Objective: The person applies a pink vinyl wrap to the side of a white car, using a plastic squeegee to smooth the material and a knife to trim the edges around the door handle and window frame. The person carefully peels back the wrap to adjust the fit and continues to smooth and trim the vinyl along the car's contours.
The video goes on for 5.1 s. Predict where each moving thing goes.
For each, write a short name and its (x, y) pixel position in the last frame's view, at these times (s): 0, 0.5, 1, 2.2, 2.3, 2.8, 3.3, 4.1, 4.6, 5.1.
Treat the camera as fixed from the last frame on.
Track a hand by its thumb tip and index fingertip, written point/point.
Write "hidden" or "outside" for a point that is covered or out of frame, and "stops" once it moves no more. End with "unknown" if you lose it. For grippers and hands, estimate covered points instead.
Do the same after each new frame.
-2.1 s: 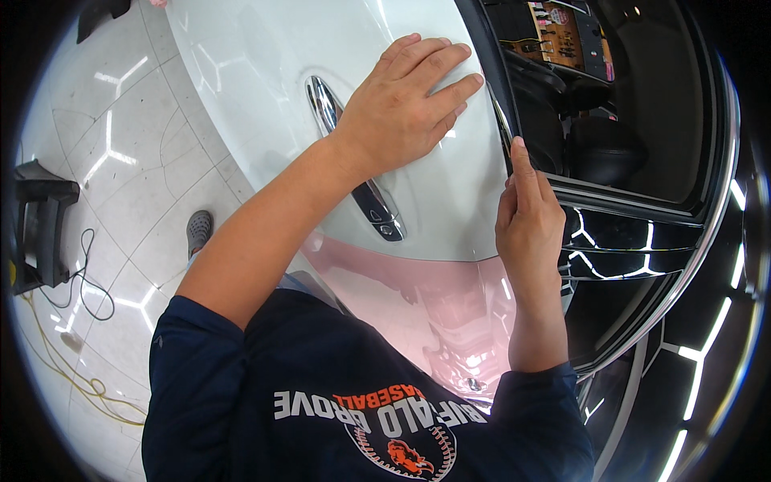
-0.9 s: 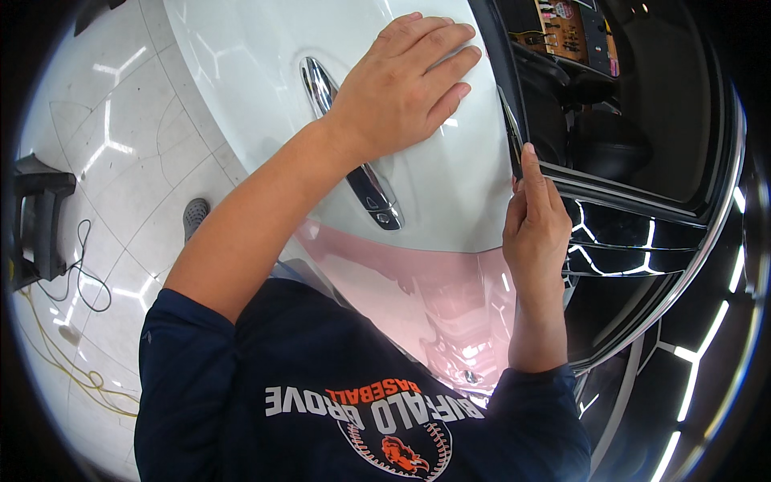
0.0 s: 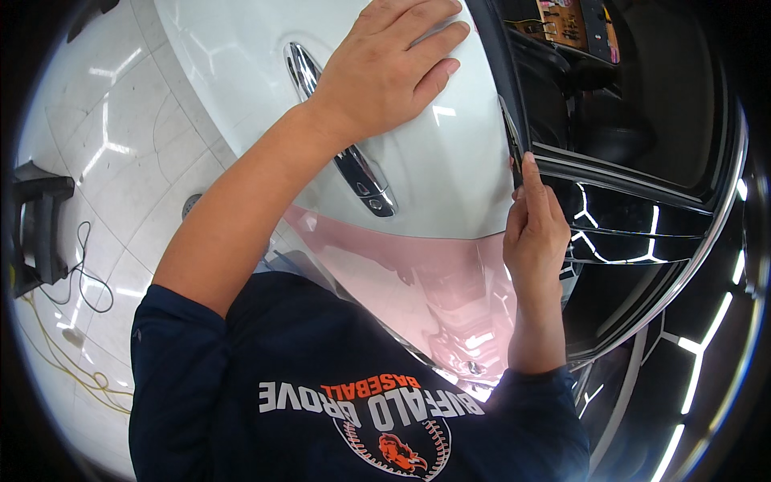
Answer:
snap-off utility knife: (516, 147) (509, 160) (481, 145) (493, 192) (509, 230) (498, 173) (502, 152) stops
left hand: (448, 63)/(459, 24) (436, 46)/(459, 30) (409, 39)/(448, 33) (419, 81)/(463, 80) (436, 146)/(483, 142) (443, 176)/(485, 161) (451, 177)/(494, 161) (456, 175)/(497, 159) stops
right hand: (520, 199)/(525, 152) (502, 186)/(514, 161) (477, 165)/(487, 143) (483, 218)/(499, 198) (496, 249)/(508, 231) (493, 217)/(512, 181) (496, 195)/(510, 164) (504, 195)/(515, 163) (505, 195)/(514, 163) (506, 201)/(513, 165)

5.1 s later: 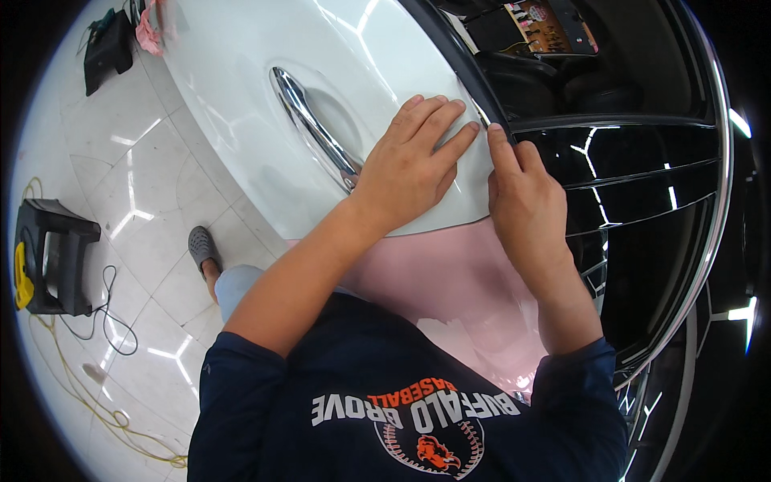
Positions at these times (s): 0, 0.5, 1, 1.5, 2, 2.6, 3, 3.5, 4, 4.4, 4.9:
snap-off utility knife: (484, 120) (484, 115) (488, 117) (492, 121) (496, 127) (502, 135) (505, 138) (505, 138) (511, 151) stops
right hand: (500, 172)/(493, 130) (499, 168)/(496, 121) (508, 163)/(499, 117) (512, 165)/(501, 121) (516, 167)/(502, 126) (523, 176)/(510, 135) (527, 176)/(513, 139) (528, 177)/(513, 139) (531, 190)/(520, 154) (531, 192)/(520, 155) (530, 198)/(518, 158)

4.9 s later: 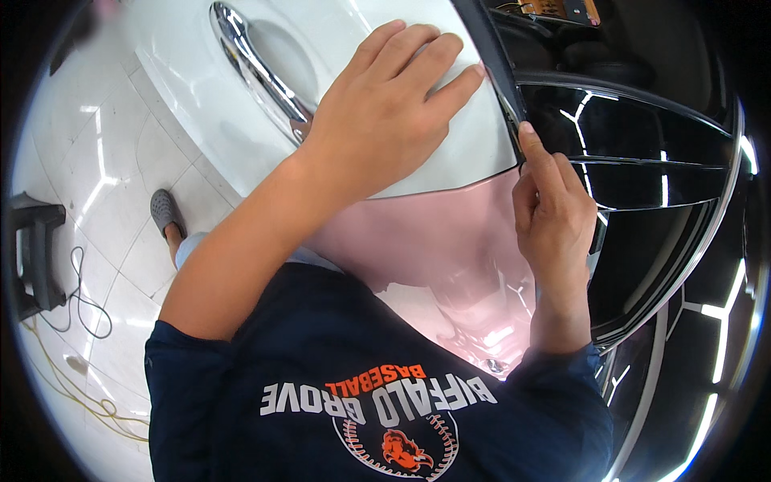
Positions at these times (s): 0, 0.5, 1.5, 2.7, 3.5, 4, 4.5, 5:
snap-off utility knife: (512, 120) (500, 134) (498, 150) (507, 184) (307, 407) (221, 438) (242, 425) outside
left hand: (426, 101)/(475, 72) (413, 110)/(469, 79) (437, 86)/(470, 69) (112, 60)/(115, 62) outside outside (249, 117)/(260, 125) (300, 456)/(307, 454)
right hand: (530, 173)/(524, 124) (510, 189)/(515, 137) (511, 200)/(514, 155) (497, 209)/(515, 179) (288, 415)/(298, 403) (211, 447)/(217, 440) (243, 436)/(222, 423) outside

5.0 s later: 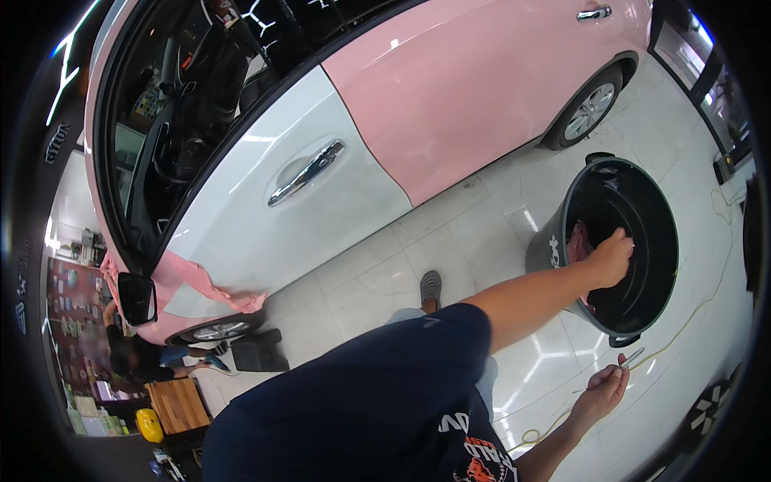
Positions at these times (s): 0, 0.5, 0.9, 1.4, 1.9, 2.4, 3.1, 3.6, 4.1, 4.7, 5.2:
snap-off utility knife: (626, 363) (512, 379) (488, 398) (465, 394) hidden hidden (264, 148) (259, 143) stops
left hand: (623, 264)/(627, 255) (389, 274)/(387, 274) (394, 342)/(394, 342) (357, 297)/(357, 297) (384, 337)/(384, 338) (300, 324)/(303, 321) (258, 180)/(250, 164) stops
right hand: (619, 369)/(622, 355) (509, 389)/(512, 376) (481, 405)/(484, 401) (461, 398)/(464, 394) (494, 394)/(486, 385) (460, 321)/(461, 312) (270, 152)/(270, 144) (279, 148)/(260, 137) stops

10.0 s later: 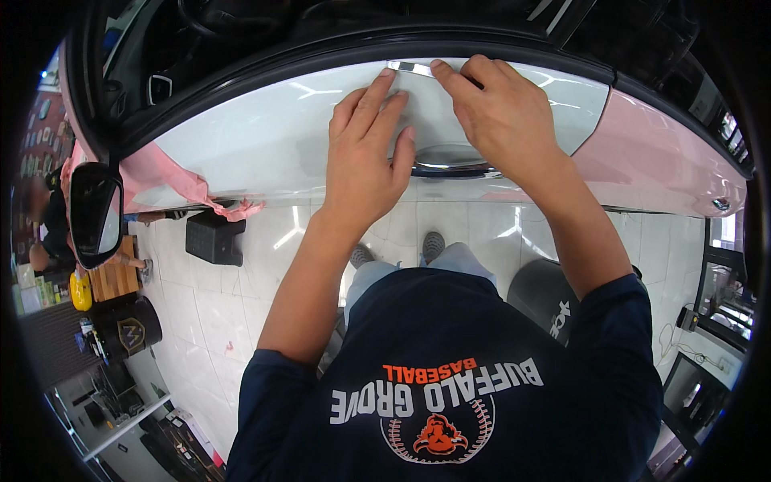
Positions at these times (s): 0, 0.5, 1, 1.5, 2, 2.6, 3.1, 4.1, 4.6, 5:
snap-off utility knife: (424, 70) (422, 72) (423, 71) (424, 69) (430, 67) (428, 66) (423, 68) hidden hidden (367, 250)
crumpled flap of pink vinyl wrap: (181, 181) (181, 181) (181, 181) (181, 181) (181, 181) (181, 181) (181, 181) (172, 173) (195, 188) (186, 196)
left hand: (406, 132)/(406, 98) (406, 132)/(405, 97) (407, 132)/(407, 98) (406, 133)/(407, 97) (410, 132)/(409, 97) (412, 134)/(409, 99) (412, 132)/(409, 98) (208, 165)/(183, 168) (245, 162)/(242, 161) (212, 208)/(217, 206)
right hand: (460, 100)/(439, 68) (458, 105)/(436, 71) (458, 102)/(437, 69) (462, 100)/(441, 66) (463, 95)/(443, 67) (462, 98)/(442, 67) (461, 92)/(436, 66) (500, 305)/(494, 297) (423, 267)/(427, 260) (374, 259)/(379, 252)

